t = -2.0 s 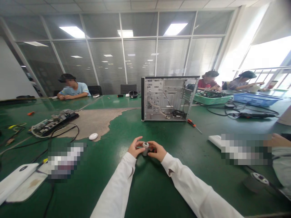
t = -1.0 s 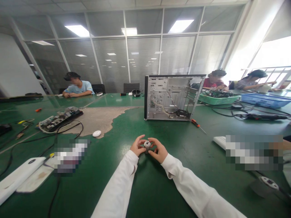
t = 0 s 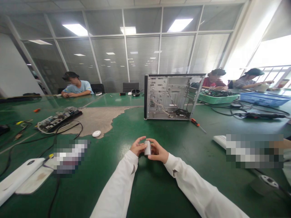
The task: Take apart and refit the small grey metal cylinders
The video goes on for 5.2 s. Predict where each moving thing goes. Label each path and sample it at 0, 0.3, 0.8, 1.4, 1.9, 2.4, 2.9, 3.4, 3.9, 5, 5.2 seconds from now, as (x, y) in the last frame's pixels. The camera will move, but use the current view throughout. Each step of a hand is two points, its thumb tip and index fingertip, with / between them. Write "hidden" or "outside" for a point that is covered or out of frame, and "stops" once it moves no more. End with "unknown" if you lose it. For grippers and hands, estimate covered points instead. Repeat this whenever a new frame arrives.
small grey metal cylinder: (147, 148) (148, 147) (147, 149) (147, 147) (150, 145) (151, 144) (151, 143) (151, 145) (150, 146) stops
left hand: (146, 145)/(145, 137) (147, 144)/(146, 138) (146, 143)/(146, 141) (146, 142)/(147, 142) (146, 141)/(149, 142) (145, 141)/(148, 142) (145, 141)/(147, 142) (145, 142)/(147, 142) (152, 149)/(149, 140) (152, 154)/(149, 141) (152, 155)/(150, 140)
right hand: (149, 158)/(148, 140) (150, 158)/(148, 141) (151, 154)/(149, 143) (150, 153)/(148, 144) (153, 147)/(149, 145) (153, 145)/(151, 145) (154, 144)/(152, 144) (152, 148)/(153, 143) (152, 155)/(151, 141) stops

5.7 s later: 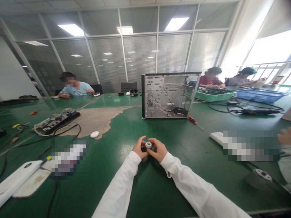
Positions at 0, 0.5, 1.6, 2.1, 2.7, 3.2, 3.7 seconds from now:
left hand: (149, 153)/(146, 137) (149, 155)/(147, 138) (149, 152)/(146, 137) (148, 149)/(145, 137) (133, 141)/(133, 140) (131, 138)/(131, 139) (131, 138)/(132, 139)
right hand: (150, 151)/(148, 141) (148, 152)/(148, 145) (148, 143)/(146, 143) (154, 147)/(154, 147) (162, 136)/(161, 135) (160, 138)/(160, 137) (160, 140)/(159, 138)

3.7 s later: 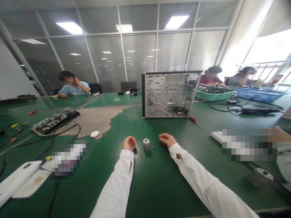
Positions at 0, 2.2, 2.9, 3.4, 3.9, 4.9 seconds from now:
small grey metal cylinder: (146, 145) hidden (254, 173) stops

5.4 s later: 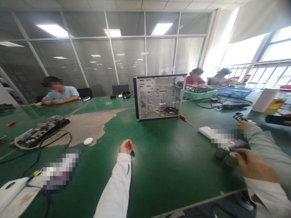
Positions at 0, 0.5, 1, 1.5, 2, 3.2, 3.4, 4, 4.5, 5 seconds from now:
small grey metal cylinder: (221, 153) (221, 153) (221, 152) (199, 139) (143, 145) (145, 146) (145, 146) (143, 144) stops
left hand: (129, 141)/(130, 141) (129, 141)/(130, 141) (129, 141)/(130, 141) (129, 141)/(130, 141) (129, 141)/(130, 141) (146, 150)/(142, 143) (144, 151)/(142, 142) (144, 148)/(140, 140) stops
right hand: (237, 155)/(238, 151) (236, 157)/(238, 154) (221, 151)/(220, 143) (200, 142)/(198, 135) (144, 149)/(142, 136) (147, 152)/(145, 138) (146, 152)/(145, 139) (145, 151)/(143, 137) (146, 149)/(144, 135) (147, 148)/(142, 140)

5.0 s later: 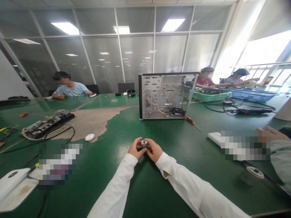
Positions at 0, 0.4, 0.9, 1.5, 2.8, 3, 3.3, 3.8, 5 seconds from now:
left hand: (146, 149)/(142, 139) (141, 147)/(141, 139) (142, 152)/(146, 142) (145, 150)/(147, 142) (146, 150)/(146, 142) (147, 150)/(146, 143) (148, 150)/(146, 144) (148, 149)/(146, 145) (147, 152)/(148, 139)
right hand: (149, 151)/(144, 141) (145, 150)/(146, 140) (149, 143)/(147, 144) (149, 142)/(146, 145) (149, 142)/(148, 147) (149, 143)/(147, 148) (150, 143)/(147, 149) (150, 143)/(145, 152) (150, 143)/(150, 142)

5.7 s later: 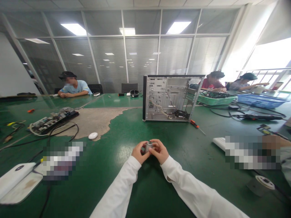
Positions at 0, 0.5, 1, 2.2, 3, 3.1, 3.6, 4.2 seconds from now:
left hand: (150, 152)/(149, 143) (149, 152)/(148, 145) (148, 153)/(147, 144) (147, 155)/(146, 142) (146, 152)/(144, 140) stops
right hand: (149, 150)/(151, 142) (149, 151)/(151, 143) (149, 153)/(149, 145) (149, 153)/(148, 146) (150, 153)/(146, 144) (150, 153)/(145, 144) (149, 153)/(144, 144) (156, 151)/(151, 143)

